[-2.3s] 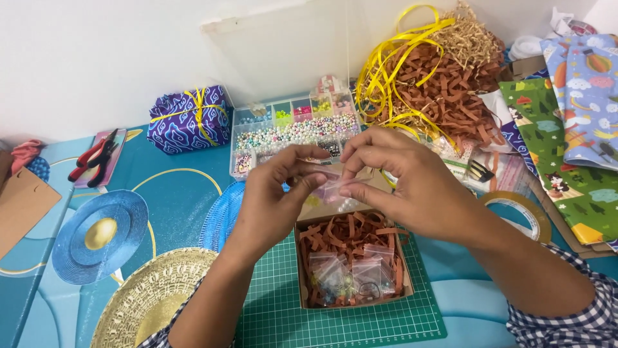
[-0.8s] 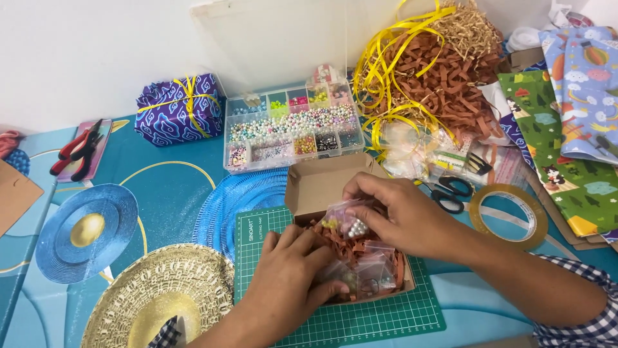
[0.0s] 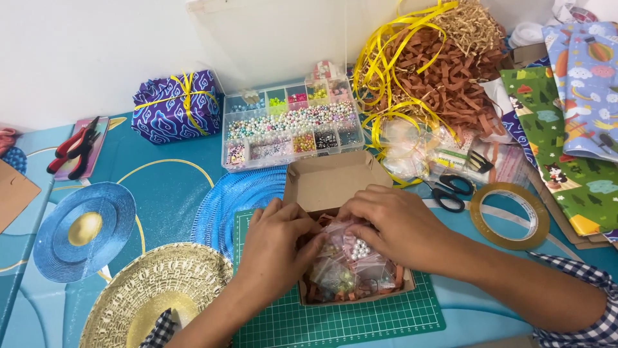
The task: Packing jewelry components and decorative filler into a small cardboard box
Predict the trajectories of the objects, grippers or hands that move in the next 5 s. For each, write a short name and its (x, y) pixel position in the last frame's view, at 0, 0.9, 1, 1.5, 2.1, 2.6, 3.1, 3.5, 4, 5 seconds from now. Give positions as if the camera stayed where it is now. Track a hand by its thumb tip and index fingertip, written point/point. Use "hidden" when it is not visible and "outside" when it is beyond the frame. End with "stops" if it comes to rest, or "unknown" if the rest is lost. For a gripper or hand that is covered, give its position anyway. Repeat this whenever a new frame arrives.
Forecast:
small clear zip bags of pearl beads: (347, 241) (347, 238) (348, 238) (342, 241) (336, 239) (329, 237) (328, 236) (326, 237) (332, 228) (339, 236)
left hand: (322, 239)/(318, 233) (321, 239)/(309, 235) (321, 241)/(307, 236) (318, 243)/(308, 239) (311, 261)/(305, 236) (316, 254)/(319, 239) (316, 270)/(305, 259) (311, 286)/(303, 264) (336, 250)/(334, 253) (336, 275)/(328, 252)
right hand: (349, 229)/(344, 222) (355, 224)/(353, 218) (356, 226)/(354, 218) (345, 230)/(349, 222) (354, 228)/(334, 218) (342, 262)/(343, 247) (349, 255)/(353, 245) (342, 270)/(349, 256) (337, 271)/(344, 262) (356, 258)/(361, 246)

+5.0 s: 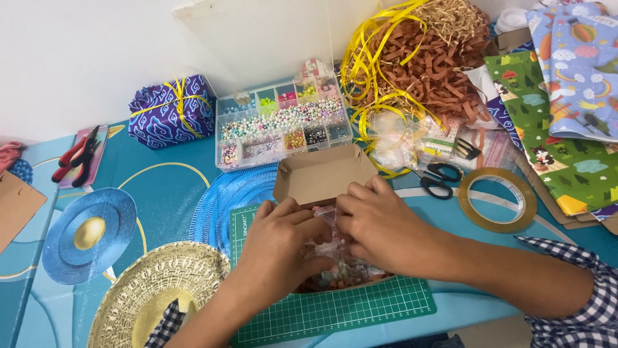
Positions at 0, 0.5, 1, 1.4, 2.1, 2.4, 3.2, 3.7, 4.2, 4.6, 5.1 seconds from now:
small clear zip bags of pearl beads: (329, 227) (333, 226) (333, 226) (333, 229) (327, 228) (320, 229) (352, 227) (348, 230) (347, 232) (353, 228) (331, 226)
left hand: (328, 264)/(319, 242) (301, 223)/(303, 211) (305, 220)/(301, 217) (308, 225)/(308, 224) (302, 229)/(300, 231) (299, 219)/(299, 222) (349, 214)/(350, 207) (337, 224)/(340, 224) (337, 221)/(341, 222) (346, 208)/(347, 208) (296, 215)/(314, 207)
right hand: (348, 248)/(352, 236) (377, 228)/(379, 212) (347, 216)/(348, 207) (342, 216)/(348, 207) (339, 224)/(344, 215) (335, 220)/(340, 215) (391, 230)/(403, 225) (374, 206)/(370, 211) (367, 221)/(373, 225) (373, 205)/(364, 199) (363, 215)/(369, 213)

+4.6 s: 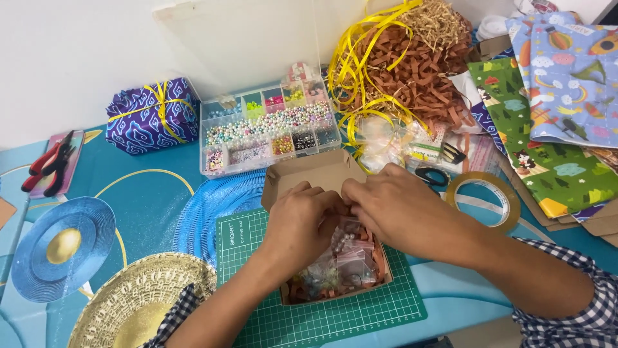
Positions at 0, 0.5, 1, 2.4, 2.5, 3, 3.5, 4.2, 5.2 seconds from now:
small clear zip bags of pearl beads: (344, 237) (322, 236) (322, 236) (322, 236) (322, 236) (322, 236) hidden hidden hidden
small brown cardboard box with hinged lid: (330, 245) (330, 245) (330, 245) (320, 228) (321, 232) (326, 240) (332, 250) (328, 257) (331, 267)
left hand: (337, 217)/(338, 217) (286, 226)/(304, 216) (278, 229)/(288, 232) (266, 216)/(267, 193) (264, 229)/(264, 205) (263, 240)/(269, 220) (263, 248)/(273, 221) (322, 312)/(279, 233) (319, 311)/(264, 257)
right hand: (363, 213)/(354, 207) (353, 223)/(360, 221) (347, 226)/(340, 221) (359, 195)/(344, 180) (366, 205)/(351, 189) (378, 209)/(361, 197) (378, 217)/(358, 198) (385, 309)/(378, 231) (371, 309)/(380, 231)

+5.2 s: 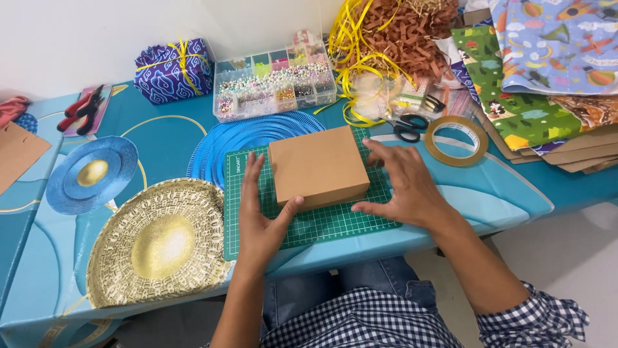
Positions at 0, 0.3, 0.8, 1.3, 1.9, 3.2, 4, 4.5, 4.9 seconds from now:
small brown cardboard box with hinged lid: (319, 168) (321, 168) (326, 160) (323, 149) (306, 143) (286, 154) (283, 160) (280, 158) (257, 166)
orange batik wrapping paper with white back: (588, 109) (588, 109) (588, 109) (588, 109) (588, 109) (588, 109) outside outside (517, 57)
left hand: (307, 203)/(263, 154) (312, 204)/(280, 158) (323, 204)/(302, 131) (319, 193)/(295, 124) (306, 186)/(249, 108) (285, 199)/(239, 147) (283, 204)/(238, 150) (284, 203)/(241, 152) (254, 214)/(217, 154)
right hand: (352, 211)/(362, 141) (352, 196)/(348, 154) (333, 197)/(341, 158) (339, 191)/(322, 122) (326, 176)/(328, 111) outside outside outside outside

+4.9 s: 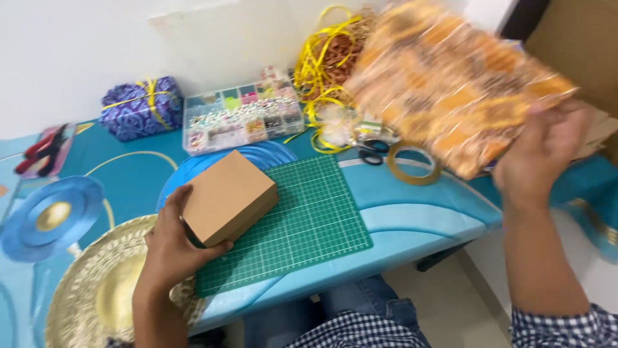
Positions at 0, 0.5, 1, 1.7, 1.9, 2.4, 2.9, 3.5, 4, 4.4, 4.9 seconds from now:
small brown cardboard box with hinged lid: (228, 198) (168, 211) (161, 212) stops
orange batik wrapping paper with white back: (454, 87) (306, 213) (302, 215) (307, 215) (324, 204) (322, 207) (310, 178) (307, 203) (305, 204) (304, 201) (311, 208)
left hand: (229, 245)/(188, 188) (184, 260)/(109, 207) (249, 241)/(244, 221) (208, 203)/(135, 167) (214, 263)/(182, 214) (139, 243)/(131, 244) (175, 302)/(195, 301) (197, 297)/(227, 279) (297, 253)/(284, 210) (292, 294)/(248, 245) (157, 278)/(164, 268)
right hand: (536, 107)/(550, 107) (365, 193)/(379, 165) (346, 283)/(338, 239) (396, 189)/(396, 178) (426, 173)/(427, 170) (414, 167)/(412, 154) (389, 151)/(386, 145) (328, 184)/(324, 156) (301, 208)/(291, 176) (300, 194)/(296, 160) (172, 185)/(185, 162)

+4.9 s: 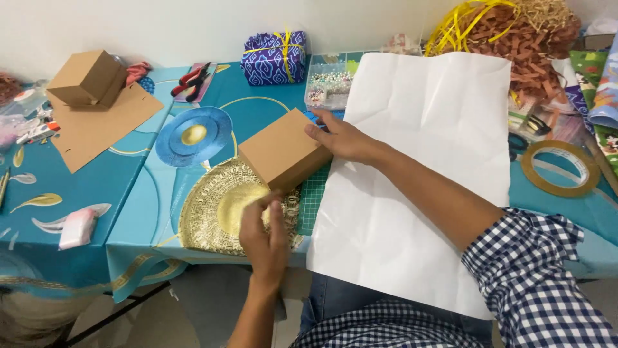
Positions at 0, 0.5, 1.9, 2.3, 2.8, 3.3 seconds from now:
small brown cardboard box with hinged lid: (285, 151) (286, 152) (487, 154) (452, 154) (391, 174) (387, 185)
orange batik wrapping paper with white back: (420, 179) (420, 179) (420, 179) (420, 197) (396, 227) (395, 232)
left hand: (276, 203)/(280, 197) (273, 184)/(259, 167) (333, 293)/(358, 241) (315, 266)/(343, 257) (300, 327)/(317, 305) (291, 313)/(324, 300)
right hand: (302, 127)/(310, 112) (300, 138)/(305, 136) (527, 173)/(540, 151) (491, 169)/(504, 153) (425, 181)/(434, 165) (418, 192)/(424, 178)

